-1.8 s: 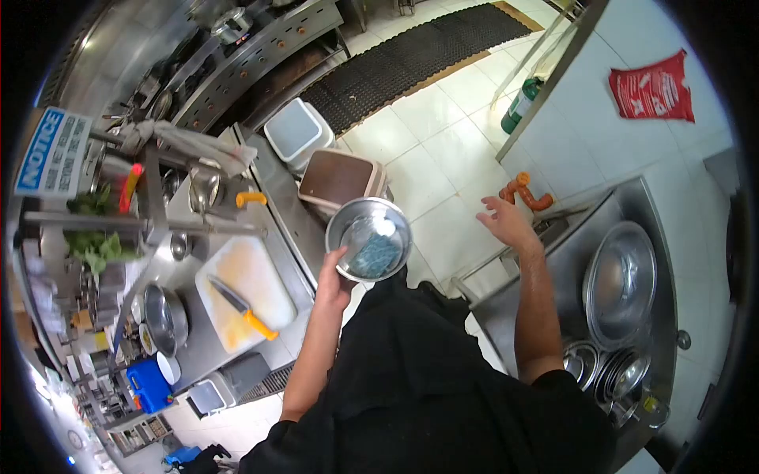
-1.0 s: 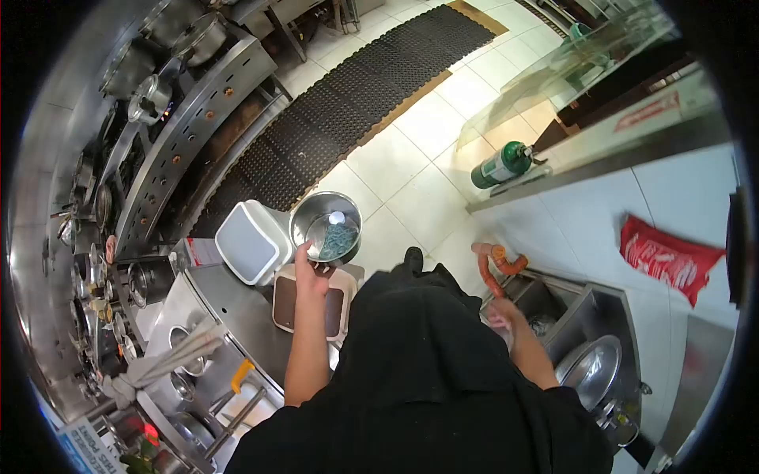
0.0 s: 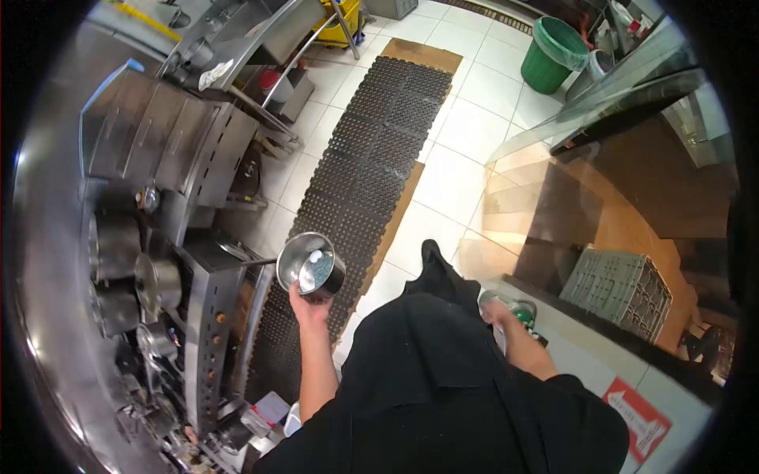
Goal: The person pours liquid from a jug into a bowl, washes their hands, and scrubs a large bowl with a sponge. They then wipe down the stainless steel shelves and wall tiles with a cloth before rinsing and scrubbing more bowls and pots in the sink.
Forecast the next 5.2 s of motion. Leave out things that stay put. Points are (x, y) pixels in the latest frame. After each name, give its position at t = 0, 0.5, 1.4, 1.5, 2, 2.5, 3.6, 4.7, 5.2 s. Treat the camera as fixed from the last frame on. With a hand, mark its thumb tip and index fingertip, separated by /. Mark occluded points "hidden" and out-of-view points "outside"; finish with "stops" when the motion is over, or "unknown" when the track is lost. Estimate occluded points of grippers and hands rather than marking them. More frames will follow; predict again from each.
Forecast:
small deep steel bowl: (310, 265) (311, 112) outside outside outside outside outside stops
blue-green scouring sponge: (319, 271) (321, 122) outside outside outside outside outside outside outside
translucent plastic detergent jug: hidden hidden hidden hidden hidden hidden hidden (579, 14) outside
left hand: (297, 284)/(307, 279) (295, 120)/(305, 130) outside outside outside outside outside outside outside
right hand: (478, 313)/(479, 316) (497, 115)/(498, 121) (515, 1)/(516, 5) outside (530, 42)/(527, 46) (582, 10)/(580, 12) (607, 33)/(607, 38) (587, 18)/(586, 21) outside

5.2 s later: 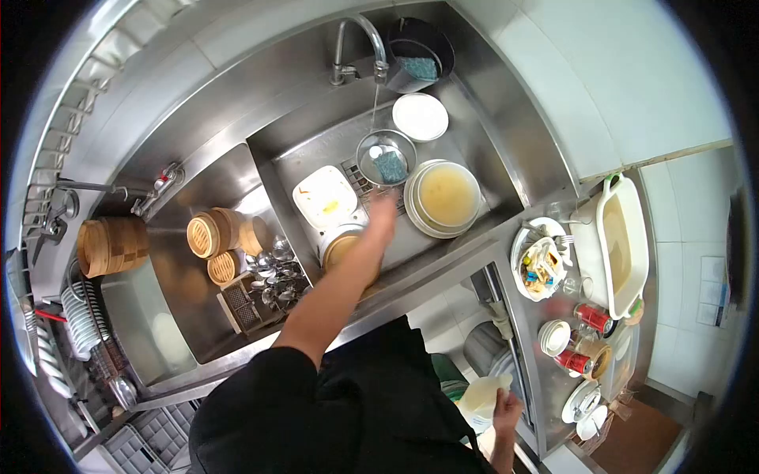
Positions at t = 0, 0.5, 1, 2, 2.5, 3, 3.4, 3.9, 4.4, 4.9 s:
translucent plastic detergent jug: (482, 402) (475, 347) (449, 287) (421, 244) (428, 234) (442, 218) (458, 177) (457, 180) (461, 194) (467, 209)
white jug cap: (505, 379) (472, 325) (395, 210) (356, 180) hidden hidden hidden hidden hidden hidden
left hand: (395, 190)/(390, 183) (439, 311)/(476, 297) (398, 218)/(390, 205) (364, 191)/(374, 174) (371, 156)/(364, 163) (311, 221)/(303, 227) (319, 233)/(310, 237) (319, 232)/(307, 236) (323, 234)/(308, 234) (318, 233)/(303, 221)
right hand: (499, 391)/(499, 395) (470, 315)/(490, 319) (398, 242)/(437, 236) (370, 194)/(404, 187) (366, 193)/(398, 183) (388, 180)/(409, 162) (405, 162)/(416, 143) (409, 160)/(422, 142) (416, 167)/(428, 148) (426, 170)/(442, 154)

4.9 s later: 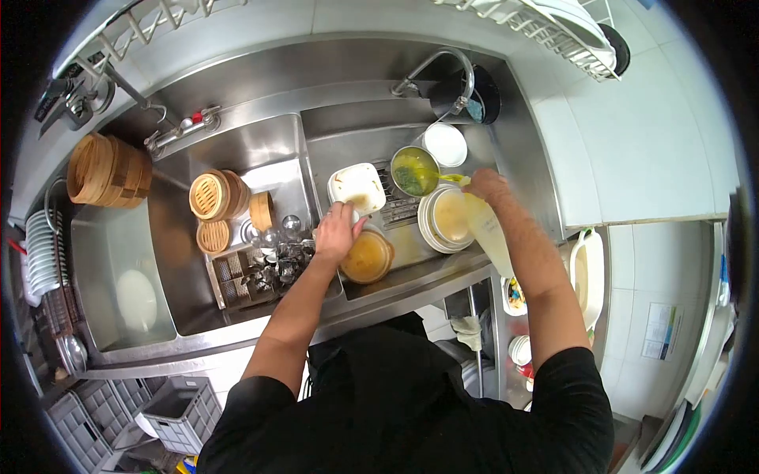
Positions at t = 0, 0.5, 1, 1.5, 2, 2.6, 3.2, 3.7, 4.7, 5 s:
translucent plastic detergent jug: (487, 230) (489, 235) (493, 335) (451, 342) hidden hidden hidden hidden hidden hidden
left hand: (364, 220)/(351, 206) (396, 194)/(386, 192) (510, 290)/(491, 281) (462, 329)/(455, 304) (417, 353)/(407, 340) (468, 261)/(470, 260) (401, 136)/(401, 113) (420, 139)/(419, 135) (474, 151)/(461, 151) (441, 133)/(446, 141)
right hand: (464, 192)/(476, 182) (491, 182)/(503, 194) (495, 309)/(497, 317) (449, 328)/(450, 334) (454, 305)/(454, 308) (448, 312)/(450, 313) (439, 307)/(435, 310) (449, 167)/(442, 171) (402, 122)/(401, 123) (391, 120)/(390, 118)

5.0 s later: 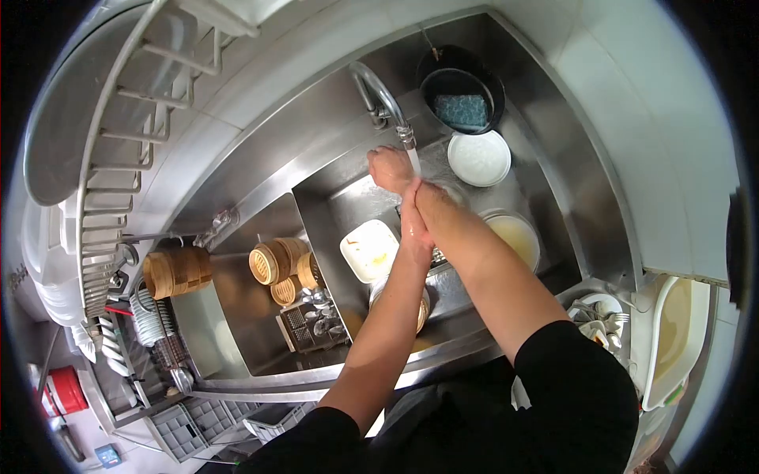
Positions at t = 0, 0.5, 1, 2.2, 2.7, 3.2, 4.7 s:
small deep steel bowl: (438, 208) (438, 208) (438, 208) (438, 208) (438, 208) (438, 208) (350, 280)
blue-green scouring sponge: (441, 217) (441, 217) (440, 209) (442, 209) (433, 203) (426, 198) (353, 296)
left hand: (416, 177)/(432, 182) (440, 204)/(425, 189) (445, 207)/(442, 204) (447, 211)/(439, 198) (422, 201)/(431, 200) (438, 201)/(424, 190) (495, 396)/(478, 379)
right hand: (375, 168)/(375, 165) (425, 171)/(423, 168) (446, 182)/(448, 173) (431, 159)/(433, 157) (389, 123)/(390, 125) (424, 152)/(426, 151) (375, 283)/(374, 280)

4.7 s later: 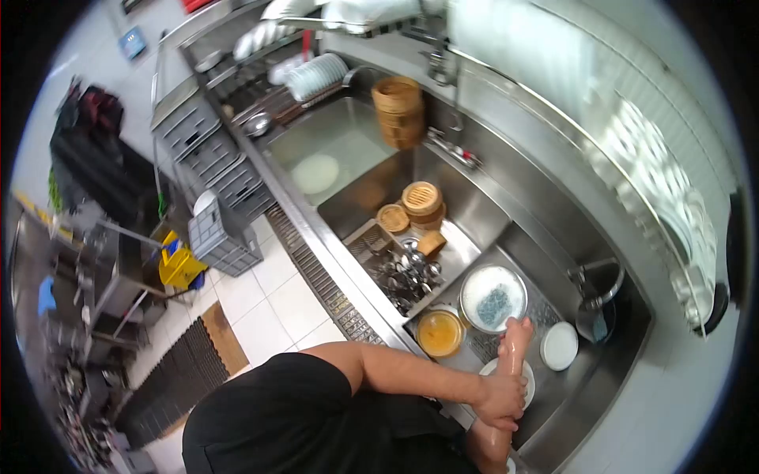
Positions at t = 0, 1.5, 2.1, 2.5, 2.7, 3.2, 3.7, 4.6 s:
small deep steel bowl: (493, 297) (133, 301) (102, 340) (97, 369) (93, 384) (91, 412) (99, 441) hidden
blue-green scouring sponge: (493, 306) (140, 298) (106, 336) (100, 365) (96, 380) (92, 408) (100, 438) hidden
left hand: (508, 428)/(505, 413) (223, 443)/(233, 447) (173, 442)/(180, 442) (159, 442)/(166, 445) (153, 445)/(158, 445) (146, 460)/(149, 459) (136, 472)/(139, 471) outside
right hand: (509, 318)/(511, 317) (141, 291)/(141, 289) (105, 332)/(105, 329) (98, 360)/(98, 359) (94, 375)/(93, 374) (90, 403)/(90, 403) (97, 433)/(97, 433) unknown

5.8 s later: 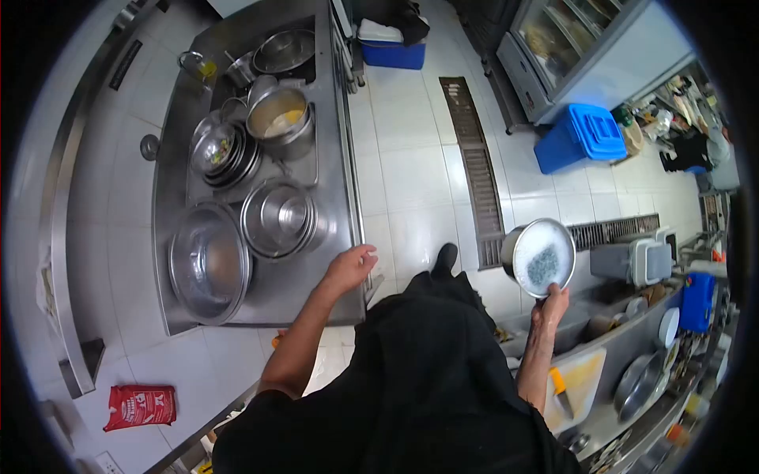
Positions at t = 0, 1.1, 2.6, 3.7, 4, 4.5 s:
small deep steel bowl: (541, 257) (456, 23) (224, 34) (210, 47) stops
blue-green scouring sponge: (543, 267) (442, 5) (226, 28) (206, 33) hidden hidden
left hand: (376, 261)/(373, 251) (352, 69)/(350, 73) (284, 80)/(274, 87) (313, 145)/(321, 151) (308, 176)/(316, 190) (241, 302)/(250, 338)
right hand: (550, 286)/(556, 275) (481, 33)/(479, 30) (238, 29)/(238, 29) (253, 84)/(260, 91) (257, 121)/(263, 125) (255, 135)/(260, 137)

